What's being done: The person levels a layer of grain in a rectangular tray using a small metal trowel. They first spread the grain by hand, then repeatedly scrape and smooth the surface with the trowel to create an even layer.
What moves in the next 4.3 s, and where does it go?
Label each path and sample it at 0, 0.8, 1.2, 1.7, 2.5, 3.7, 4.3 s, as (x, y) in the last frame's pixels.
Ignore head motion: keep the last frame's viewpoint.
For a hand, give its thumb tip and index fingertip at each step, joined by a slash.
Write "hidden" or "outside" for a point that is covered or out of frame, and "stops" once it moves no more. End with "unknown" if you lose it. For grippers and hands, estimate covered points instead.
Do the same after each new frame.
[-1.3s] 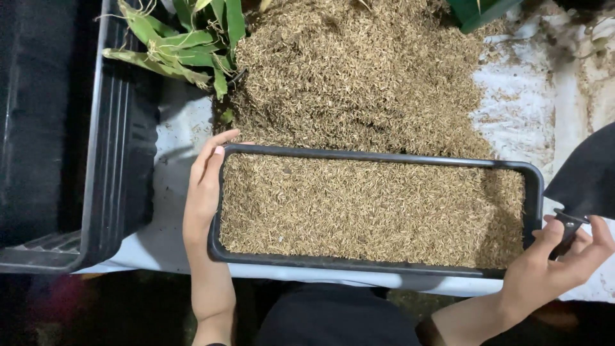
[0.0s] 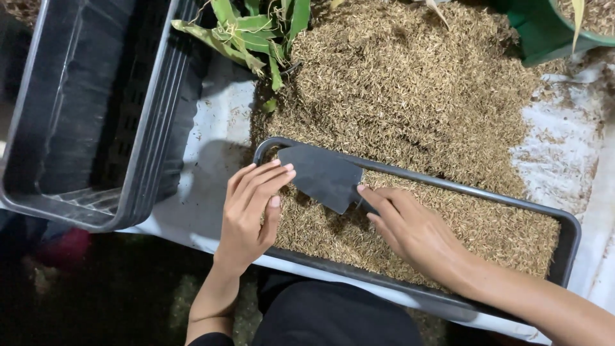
small black metal trowel: (332, 182) (324, 182) (323, 184) (321, 184) (316, 205) (314, 227) (313, 231)
left hand: (276, 196)/(295, 174) (299, 191)/(303, 171) (304, 192)/(303, 170) (296, 191)/(298, 167) (290, 216)/(295, 194) (288, 252)/(295, 225) (272, 255)/(286, 232)
right hand: (370, 220)/(366, 202) (385, 205)/(348, 189) (384, 205)/(347, 189) (390, 219)/(340, 188) (385, 223)/(339, 203) (390, 243)/(338, 225) (379, 237)/(335, 228)

